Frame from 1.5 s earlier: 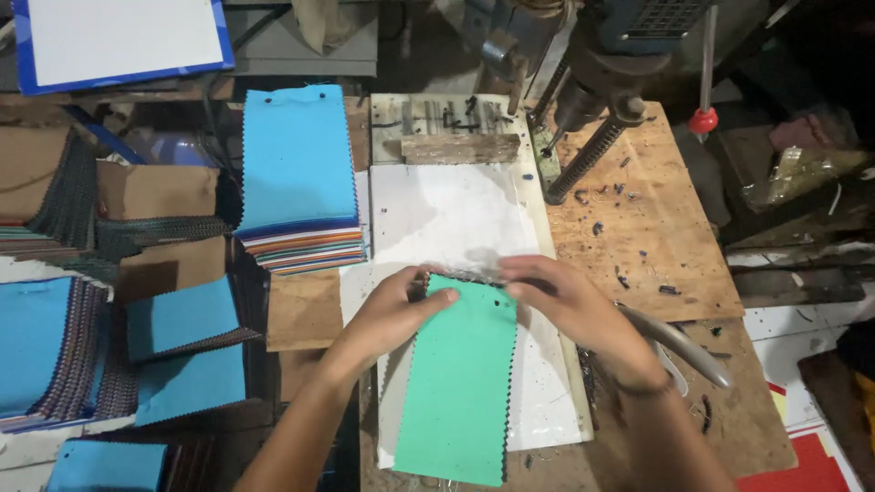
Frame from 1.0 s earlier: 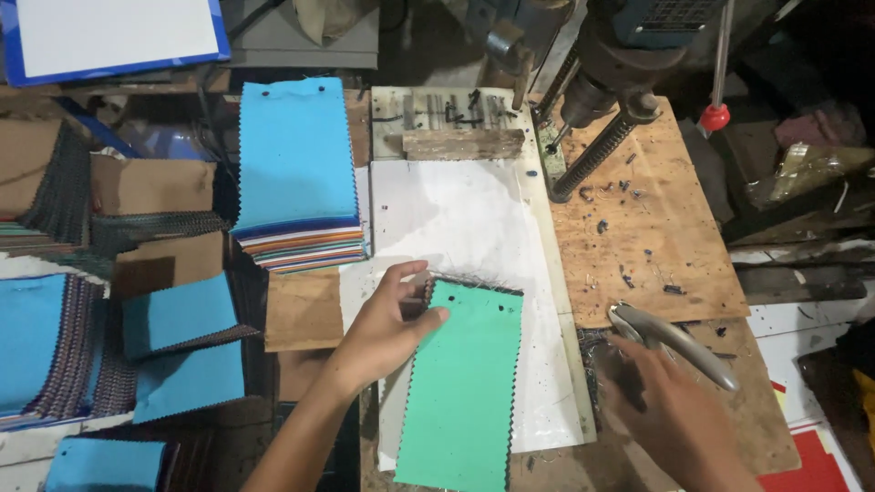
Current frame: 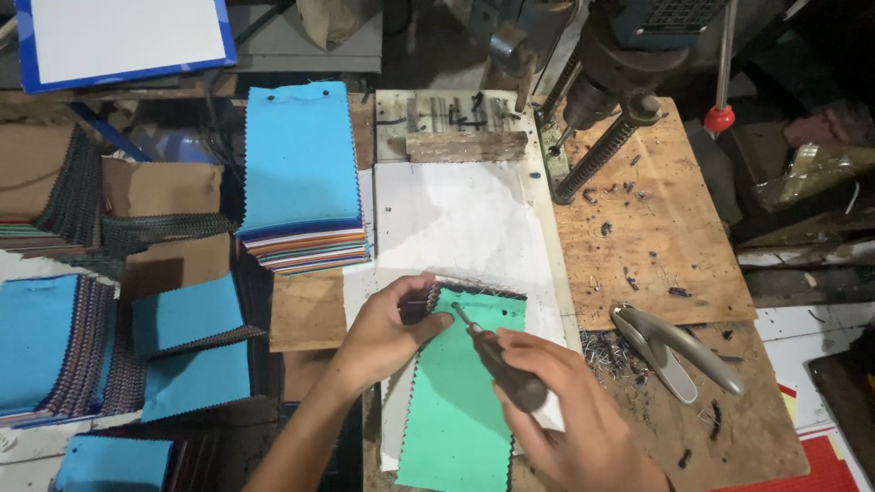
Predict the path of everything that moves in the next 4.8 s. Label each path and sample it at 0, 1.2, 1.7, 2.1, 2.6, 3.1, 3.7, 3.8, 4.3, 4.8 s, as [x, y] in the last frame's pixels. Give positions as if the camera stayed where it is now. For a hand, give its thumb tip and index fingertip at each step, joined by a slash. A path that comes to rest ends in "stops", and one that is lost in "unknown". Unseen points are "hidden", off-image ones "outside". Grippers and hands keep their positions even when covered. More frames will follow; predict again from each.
blue and green fabric swatch book: [462, 388] [469, 396] [467, 395] [470, 397] [502, 383] [444, 321] [486, 343] stops
brown-handled screwdriver: [503, 364] hidden hidden [631, 361] stops
left hand: [449, 315]/[439, 281] [455, 306]/[436, 268] [452, 311]/[429, 276] [450, 304]/[430, 294] [472, 430]/[466, 369] [430, 415]/[445, 388] [422, 373]/[412, 312] [436, 376]/[428, 314] [424, 399]/[429, 328] [467, 490]/[453, 440]
right hand: [505, 393]/[506, 356] [588, 333]/[595, 294] [459, 313]/[451, 289] [455, 305]/[456, 295] [512, 311]/[497, 289] [510, 296]/[516, 251] [556, 342]/[553, 286] [552, 350]/[546, 295] [564, 352]/[549, 299] [510, 439]/[496, 403]

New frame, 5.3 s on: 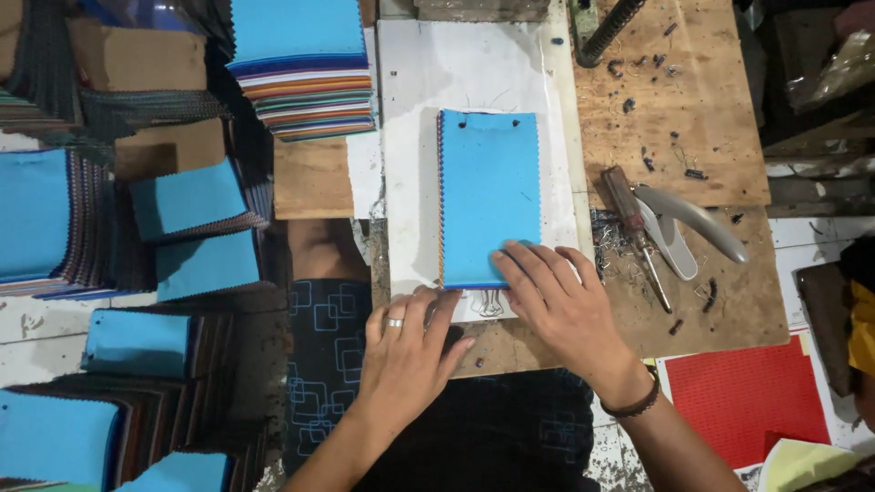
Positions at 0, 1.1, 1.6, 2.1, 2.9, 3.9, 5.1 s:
blue and green fabric swatch book: [489, 200] [493, 197] [498, 194] [499, 195] [502, 202] [492, 202] outside
black binder clip: [489, 301] [489, 301] [489, 301] [489, 301] [496, 295] [624, 250] hidden
left hand: [472, 338]/[455, 295] [445, 157]/[433, 184] [468, 135]/[425, 133] [469, 167]/[451, 125] [514, 228]/[512, 171] [483, 222]/[456, 234] outside
right hand: [505, 281]/[497, 253] [502, 285]/[504, 253] [503, 285]/[505, 256] [517, 302]/[530, 254] [493, 305]/[482, 333] [516, 214]/[536, 233] outside

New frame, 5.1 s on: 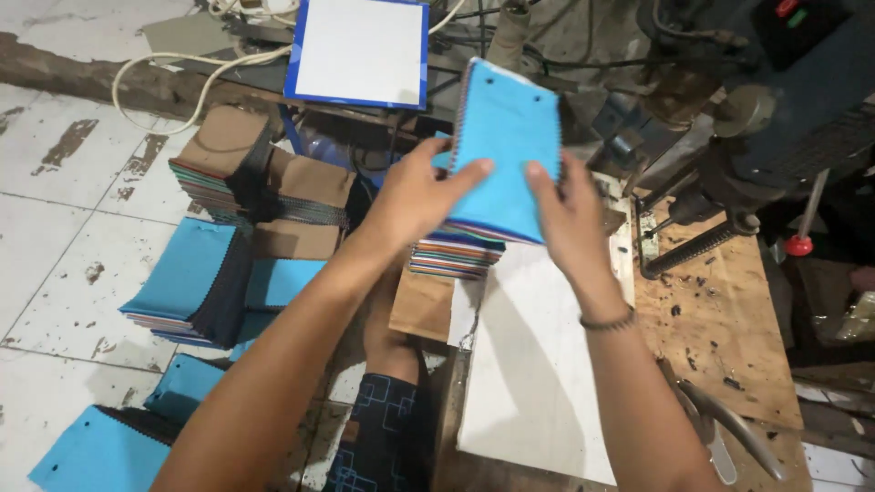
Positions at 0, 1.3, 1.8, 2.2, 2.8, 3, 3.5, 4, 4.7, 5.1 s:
blue and green fabric swatch book: [503, 150] [459, 165] [462, 166] [463, 167] [462, 166] [467, 168] [468, 169] [470, 169] [469, 167] [486, 172]
tall pile of blue-topped fabric swatches: [451, 253] [451, 253] [443, 248] [444, 248] [440, 251] [448, 253] [450, 254] [452, 255] [461, 242] [482, 242]
left hand: [492, 165]/[454, 149] [399, 185]/[392, 180] [442, 283]/[443, 247] [442, 282]/[440, 246] [444, 287]/[436, 243] [444, 288]/[436, 245] [434, 260]/[409, 227] [435, 250]/[421, 236] [407, 169]/[429, 203] [413, 196]/[410, 243]
right hand: [515, 161]/[542, 150] [475, 225]/[483, 190] [466, 243]/[455, 205] [459, 246]/[455, 203] [457, 236]/[456, 208] [464, 241]/[469, 213] [469, 251]/[464, 213] [464, 241]/[467, 207] [536, 174]/[530, 188] [496, 203]/[467, 212]

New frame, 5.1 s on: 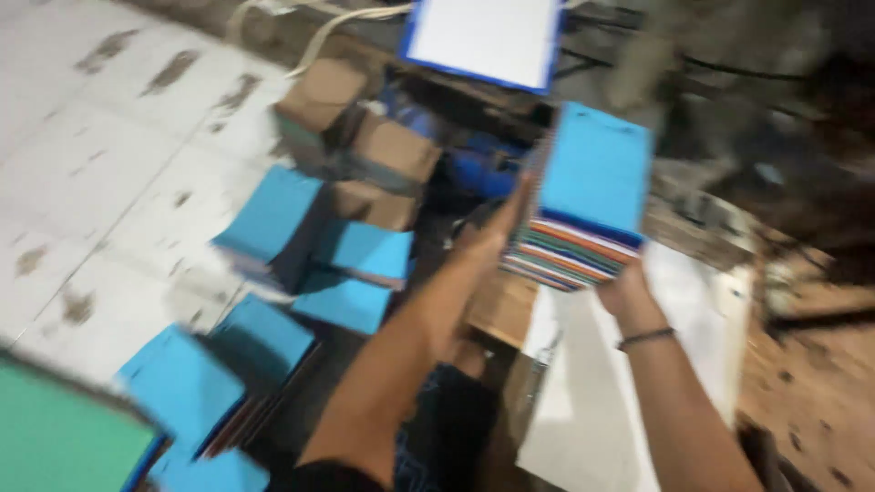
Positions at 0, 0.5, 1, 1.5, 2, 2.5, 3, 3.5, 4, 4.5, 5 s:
blue and green fabric swatch book: [595, 174] [513, 219] [276, 404] outside [173, 488] [155, 485] stops
tall pile of blue-topped fabric swatches: [571, 249] [480, 249] [239, 442] outside outside stops
tan fabric swatch book: [372, 205] [372, 205] [372, 205] [372, 205] [372, 205] [372, 205] [372, 205] [375, 193] [389, 203] [367, 193] [390, 222]
left hand: [516, 187]/[491, 234] [387, 242]/[431, 229] outside/[178, 443] outside outside outside [288, 330]/[285, 307] [373, 259]/[347, 235] [372, 260]/[346, 232] [372, 261]/[347, 236] [401, 241]/[344, 187]
right hand: [590, 208]/[553, 211] [336, 254]/[327, 278] [196, 425]/[231, 427] [187, 474]/[200, 454] outside/[233, 451] [191, 479]/[214, 453] [305, 276]/[306, 275] [347, 205]/[347, 198] [348, 199]/[345, 192] [360, 176]/[338, 172] [405, 204]/[397, 185]

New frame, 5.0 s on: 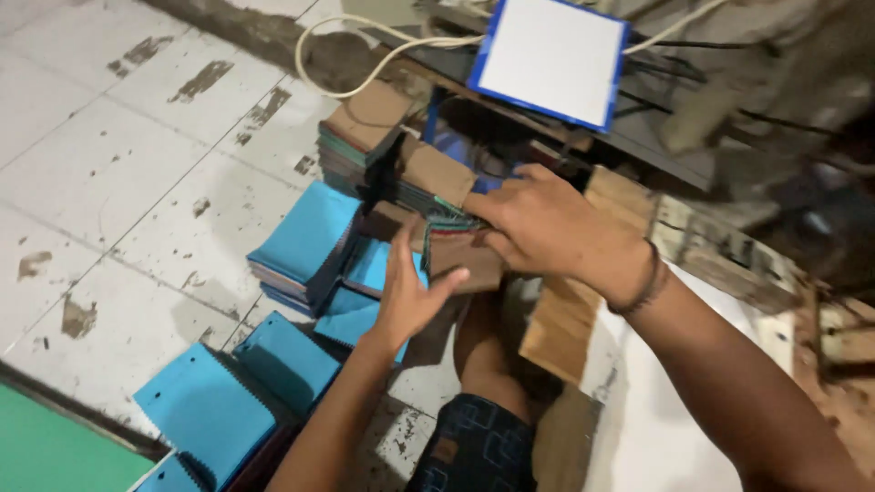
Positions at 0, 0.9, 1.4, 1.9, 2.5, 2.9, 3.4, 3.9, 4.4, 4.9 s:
tan fabric swatch book: [465, 256] [701, 455] [688, 444] [709, 452] [701, 448] [706, 452] [710, 427] stops
left hand: [468, 275]/[415, 217] outside/[615, 450] outside [685, 487]/outside [670, 489]/[623, 453] outside outside/[643, 458] outside/[630, 479] outside/[644, 481] outside/[649, 484]
right hand: [489, 240]/[482, 220] [763, 443]/[759, 415] outside outside outside outside outside outside outside outside

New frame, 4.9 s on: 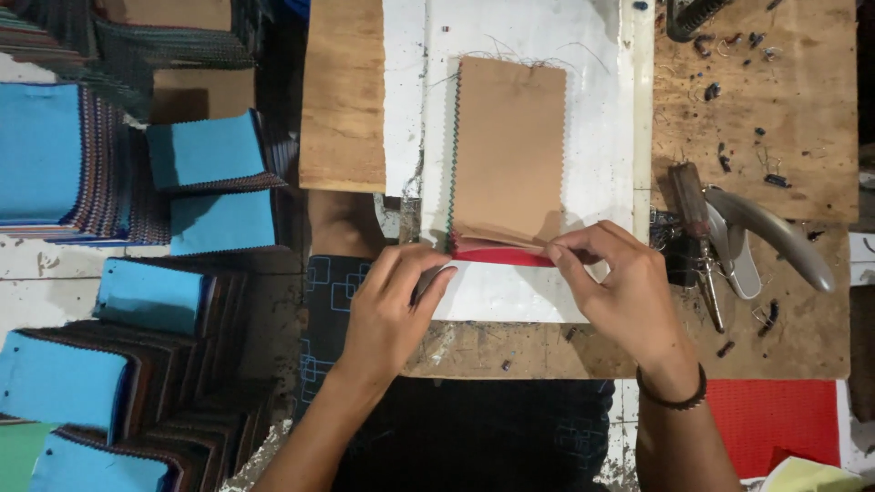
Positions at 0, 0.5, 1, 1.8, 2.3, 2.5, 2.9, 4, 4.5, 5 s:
grey plier stapler: [763, 239] [763, 239] [763, 239] [763, 239] [763, 239] [719, 206] [714, 205] [536, 142] [528, 140] [524, 148]
tan fabric swatch book: [509, 160] [511, 161] [508, 162] [507, 173] [514, 177] [513, 176] [513, 178] [515, 190] [505, 192] [507, 193]
left hand: [457, 270]/[449, 260] [458, 271]/[455, 262] [454, 267]/[443, 245] [472, 281]/[467, 266] [474, 279]/[474, 268] [477, 273]/[475, 261] [474, 283]/[487, 267] [481, 93]/[478, 99] [476, 94]/[472, 107] [480, 94]/[470, 110]
right hand: [558, 252]/[553, 247] [570, 237]/[564, 230] [541, 271]/[537, 255] [555, 276]/[551, 257] [611, 259]/[616, 236] [728, 222]/[744, 199] [734, 206]/[756, 172] [523, 127]/[520, 90] [505, 132]/[508, 89] [509, 140]/[507, 95]

